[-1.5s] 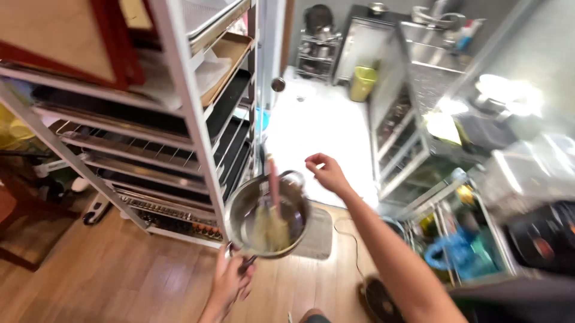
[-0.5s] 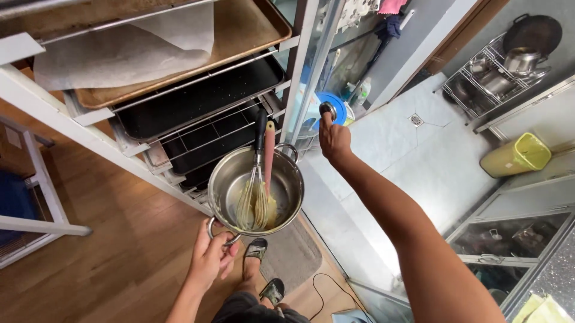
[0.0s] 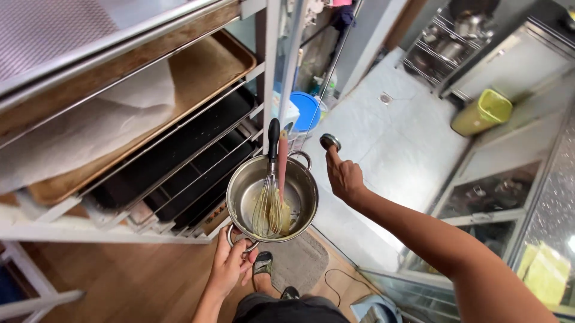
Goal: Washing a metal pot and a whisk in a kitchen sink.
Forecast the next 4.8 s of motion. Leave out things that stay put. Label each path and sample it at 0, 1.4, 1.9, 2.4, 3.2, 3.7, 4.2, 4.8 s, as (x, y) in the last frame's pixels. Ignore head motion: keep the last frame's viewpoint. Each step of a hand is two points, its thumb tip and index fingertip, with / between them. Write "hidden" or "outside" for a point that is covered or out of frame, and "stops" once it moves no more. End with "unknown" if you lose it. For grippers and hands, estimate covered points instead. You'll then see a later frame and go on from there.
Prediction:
steel two-handled pot: (272, 198) (472, 135) (531, 110) outside outside outside outside outside
wire whisk with black handle: (270, 179) (485, 125) (549, 106) outside outside outside outside outside
pink-handled silicone spatula: (282, 178) (490, 132) (552, 117) outside outside outside outside outside
glass door with round metal knob: (323, 142) hidden outside hidden hidden hidden hidden outside
left hand: (243, 241)/(244, 229) (426, 140)/(426, 134) (487, 98)/(492, 96) (548, 106)/(554, 107) (570, 61)/(569, 57) outside outside outside

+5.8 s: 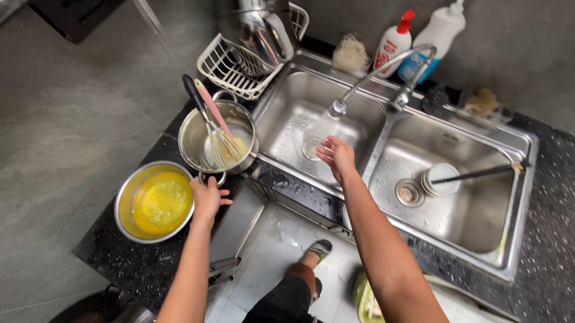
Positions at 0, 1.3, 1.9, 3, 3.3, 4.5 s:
steel two-handled pot: (217, 137) (203, 87) stops
wire whisk with black handle: (209, 126) (183, 80) stops
pink-handled silicone spatula: (218, 117) (217, 100) (295, 101) (289, 122) (293, 131) (317, 142)
chrome faucet with flexible spray hose: (385, 66) (385, 66) (370, 42) (334, 19) stops
left hand: (214, 180)/(206, 176) (193, 112)/(186, 110) (295, 111)/(295, 122) (286, 127)/(288, 138) (297, 143)/(296, 139) (307, 128)/(315, 129)
right hand: (334, 138)/(328, 137) (347, 99)/(337, 100) (389, 83)/(380, 101) (320, 116)/(331, 92) (308, 137)/(298, 139) (316, 148)/(319, 141)

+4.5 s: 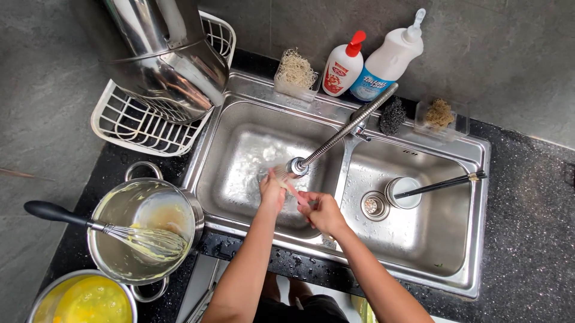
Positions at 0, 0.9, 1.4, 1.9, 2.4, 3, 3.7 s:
pink-handled silicone spatula: (292, 190) (289, 191) (287, 200) (290, 193) (292, 203) (262, 170) (262, 176)
left hand: (274, 170)/(283, 168) (292, 179)/(292, 178) (262, 174)/(265, 174) (273, 176)/(277, 173) (271, 166)/(277, 168) (245, 174)/(248, 173) (260, 165)/(263, 164)
right hand: (298, 207)/(297, 195) (306, 201)/(298, 203) (303, 211)/(294, 206) (301, 213)/(296, 196) (310, 224)/(305, 211) (268, 176)/(263, 178) (277, 195)/(277, 185)

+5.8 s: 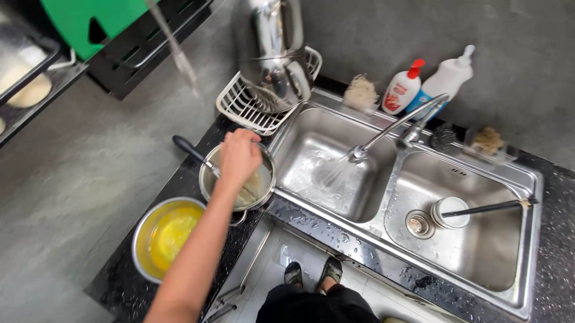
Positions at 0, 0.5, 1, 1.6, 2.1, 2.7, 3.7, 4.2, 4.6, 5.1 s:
wire whisk with black handle: (214, 168) (225, 153) (326, 183) (332, 218) (322, 224) (335, 196) (323, 175) (316, 183) (316, 187) (302, 170)
chrome faucet with flexible spray hose: (400, 123) (400, 123) (400, 123) (400, 123) (400, 123) (400, 123) (400, 123) (400, 123) (400, 123) (405, 142)
left hand: (255, 150)/(257, 142) (226, 155)/(221, 146) (337, 183)/(329, 181) (321, 165)/(316, 166) (309, 166)/(305, 171) (329, 169)/(333, 180) (329, 151)/(333, 160) (324, 157)/(325, 167) (323, 161)/(325, 171) (315, 153)/(314, 159)

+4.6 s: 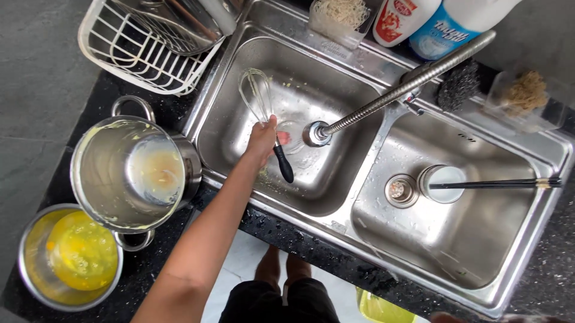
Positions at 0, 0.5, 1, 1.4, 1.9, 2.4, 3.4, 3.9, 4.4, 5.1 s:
wire whisk with black handle: (269, 126) (249, 109) (254, 92) (264, 96) (266, 101) (263, 134) (281, 150) (279, 152) (279, 155) (275, 159)
chrome faucet with flexible spray hose: (402, 90) (386, 93) (400, 118) (396, 108) (424, 122) (401, 98) (377, 120) (366, 94) stops
left hand: (272, 115)/(275, 126) (258, 108)/(257, 115) (263, 100)/(256, 102) (269, 104)/(263, 105) (274, 108)/(267, 109) (270, 124)/(272, 135) (283, 142)/(289, 148) (283, 146)/(279, 152) (250, 115)/(253, 127) (234, 106)/(233, 114)

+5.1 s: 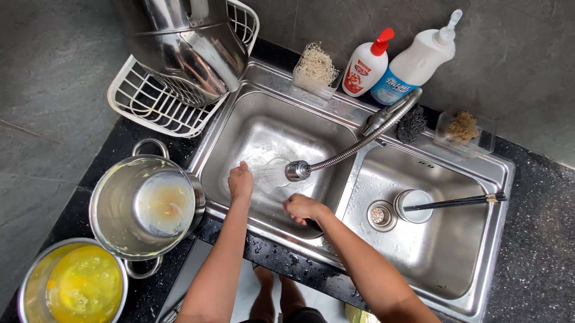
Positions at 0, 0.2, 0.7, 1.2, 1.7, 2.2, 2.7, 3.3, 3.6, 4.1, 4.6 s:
wire whisk with black handle: (283, 206) (285, 200) (287, 200) (265, 186) (300, 195) (295, 201) (262, 178) (254, 148) (261, 140) (261, 174) (268, 177)
chrome faucet with flexible spray hose: (364, 143) (364, 143) (364, 143) (364, 143) (364, 143) (364, 143) (364, 143) (391, 152) (374, 147) (362, 140) (391, 137)
left hand: (243, 161)/(242, 168) (264, 171)/(252, 173) (252, 162)/(257, 164) (251, 176)/(250, 177) (290, 180)/(270, 158) (260, 166)/(271, 170) (270, 175)/(272, 180) (262, 155)/(257, 151) (268, 150)/(261, 145) (270, 173)/(266, 176) (272, 171)/(273, 177)
right hand: (284, 206)/(287, 214) (282, 204)/(286, 213) (289, 208)/(300, 201) (264, 193)/(261, 193) (305, 211)/(309, 198) (301, 216)/(309, 218) (278, 196)/(278, 189) (320, 198)/(314, 194) (302, 179)/(295, 174) (295, 158)/(292, 153) (330, 171)/(327, 169)

